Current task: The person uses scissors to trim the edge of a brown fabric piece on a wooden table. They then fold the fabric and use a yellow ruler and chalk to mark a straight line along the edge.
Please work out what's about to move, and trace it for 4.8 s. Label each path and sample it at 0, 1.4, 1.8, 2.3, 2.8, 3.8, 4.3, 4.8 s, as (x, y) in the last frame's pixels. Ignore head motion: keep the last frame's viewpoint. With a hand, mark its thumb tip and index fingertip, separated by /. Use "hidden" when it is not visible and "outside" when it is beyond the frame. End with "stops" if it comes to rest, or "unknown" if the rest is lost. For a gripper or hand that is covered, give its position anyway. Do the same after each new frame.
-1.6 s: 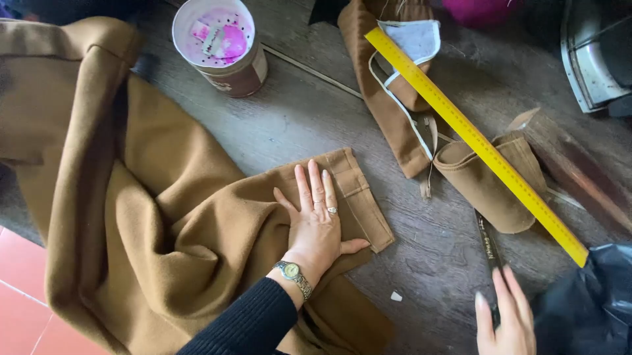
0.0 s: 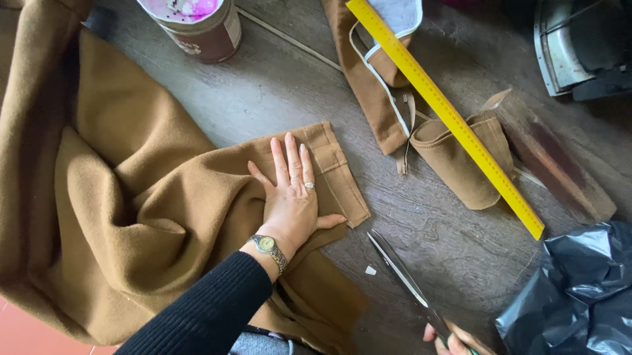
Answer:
large scissors with green handles: hidden (395, 293) (401, 294) (396, 288) (385, 276) (370, 272) (374, 265) (356, 257)
left hand: (345, 223)/(304, 146) (325, 227)/(307, 148) (325, 223)/(313, 148) stops

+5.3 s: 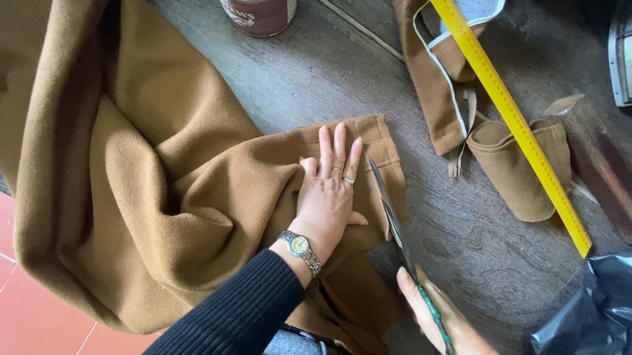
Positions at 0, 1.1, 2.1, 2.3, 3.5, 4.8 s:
large scissors with green handles: (406, 256) (400, 241) (396, 235) (397, 234) (408, 239) (411, 227)
large brown fabric garment: (186, 193) (186, 193) (186, 193) (176, 179) (183, 152) (176, 153)
left hand: (366, 220)/(361, 141) (365, 220)/(352, 137) (347, 165)/(342, 138) (332, 136)/(337, 135) (371, 130)/(356, 140) (378, 134)/(372, 144)
right hand: (402, 273)/(414, 265) (393, 258)/(397, 282) (385, 323)/(392, 252) (386, 326)/(396, 253) (418, 276)/(398, 271) (416, 261)/(389, 249)

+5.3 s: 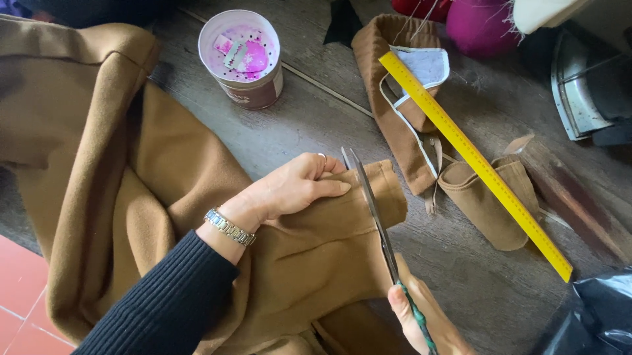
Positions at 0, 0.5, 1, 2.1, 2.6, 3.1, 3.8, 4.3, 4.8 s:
large scissors with green handles: (387, 248) (389, 252) (385, 242) (387, 241) (437, 271) (488, 310) (508, 323) stops
large brown fabric garment: (183, 212) (182, 212) (184, 214) (188, 213) (190, 208) (194, 218) (205, 256) (192, 272) (170, 263)
narrow brown fabric hem strip: (387, 195) (387, 195) (387, 195) (387, 195) (387, 195) (397, 197) (408, 131) stops
left hand: (349, 186)/(337, 194) (351, 186)/(347, 195) (355, 196)/(349, 204) (361, 204)/(351, 211) (340, 181)/(335, 178) (385, 179)/(373, 158) (311, 231)/(280, 188) (215, 254)/(230, 259) outside
right hand: (395, 288)/(394, 251) (390, 286)/(372, 271) (390, 277)/(392, 239) (382, 260)/(360, 227) (414, 286)/(438, 280) (487, 352)/(507, 322) outside (438, 314)/(438, 310) (360, 321)/(364, 313)

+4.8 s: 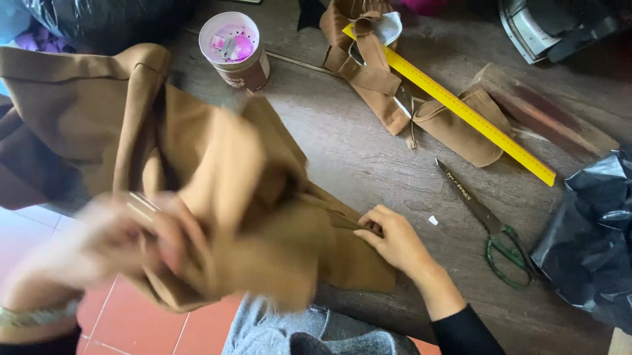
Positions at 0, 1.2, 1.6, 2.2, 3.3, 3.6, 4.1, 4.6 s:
large brown fabric garment: (197, 187) (227, 211) (204, 207) (201, 203) (191, 225) (189, 214) (189, 209) (175, 174)
left hand: (166, 252)/(169, 270) (233, 176)/(244, 179) (259, 285)/(261, 277) (280, 237)/(290, 220) (227, 223)/(212, 205) (153, 193)/(207, 170) (167, 139)/(195, 136) unknown
right hand: (356, 232)/(360, 228) (414, 198)/(406, 192) (403, 213)/(394, 206) (417, 209)/(409, 202) (319, 228)/(316, 223) (339, 210)/(336, 206) (347, 212)/(340, 207) (396, 194)/(404, 208)

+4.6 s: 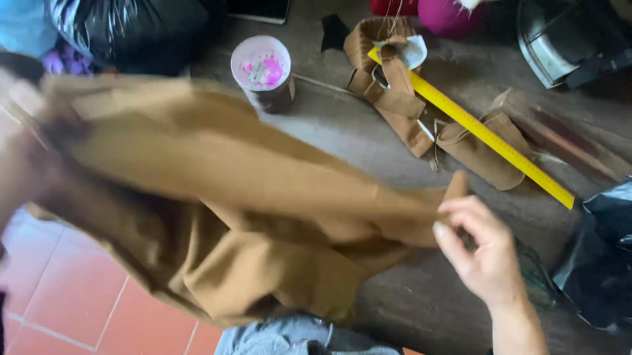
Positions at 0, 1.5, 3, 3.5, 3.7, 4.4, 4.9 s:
large brown fabric garment: (222, 202) (255, 201) (250, 193) (247, 197) (249, 196) (250, 198) (245, 199)
right hand: (438, 224)/(446, 238) (425, 266)/(423, 255) (409, 266)/(411, 258) (405, 271)/(405, 266) (417, 259)/(414, 246) (378, 240)/(382, 228) (330, 242)/(332, 231)

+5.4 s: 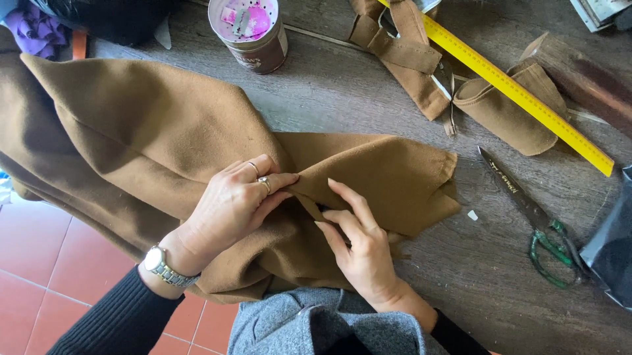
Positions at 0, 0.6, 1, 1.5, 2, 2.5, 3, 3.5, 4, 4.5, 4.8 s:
left hand: (289, 192)/(292, 181) (293, 196)/(292, 191) (303, 208)/(304, 190) (306, 217)/(295, 205) (305, 214)/(296, 210) (312, 217)/(309, 209) (315, 215)/(311, 212) (316, 215)/(306, 214) (316, 222)/(306, 218) (319, 223)/(312, 219) (320, 221)/(312, 218)
right hand: (321, 218)/(325, 214) (340, 204)/(343, 204) (338, 206)/(343, 207) (337, 211)/(340, 213) (336, 212)/(340, 214) (336, 214)/(338, 218) (338, 217)/(337, 211) (333, 223)/(334, 218) (334, 221)/(338, 222) (335, 218)/(331, 212) (331, 225)/(328, 213)

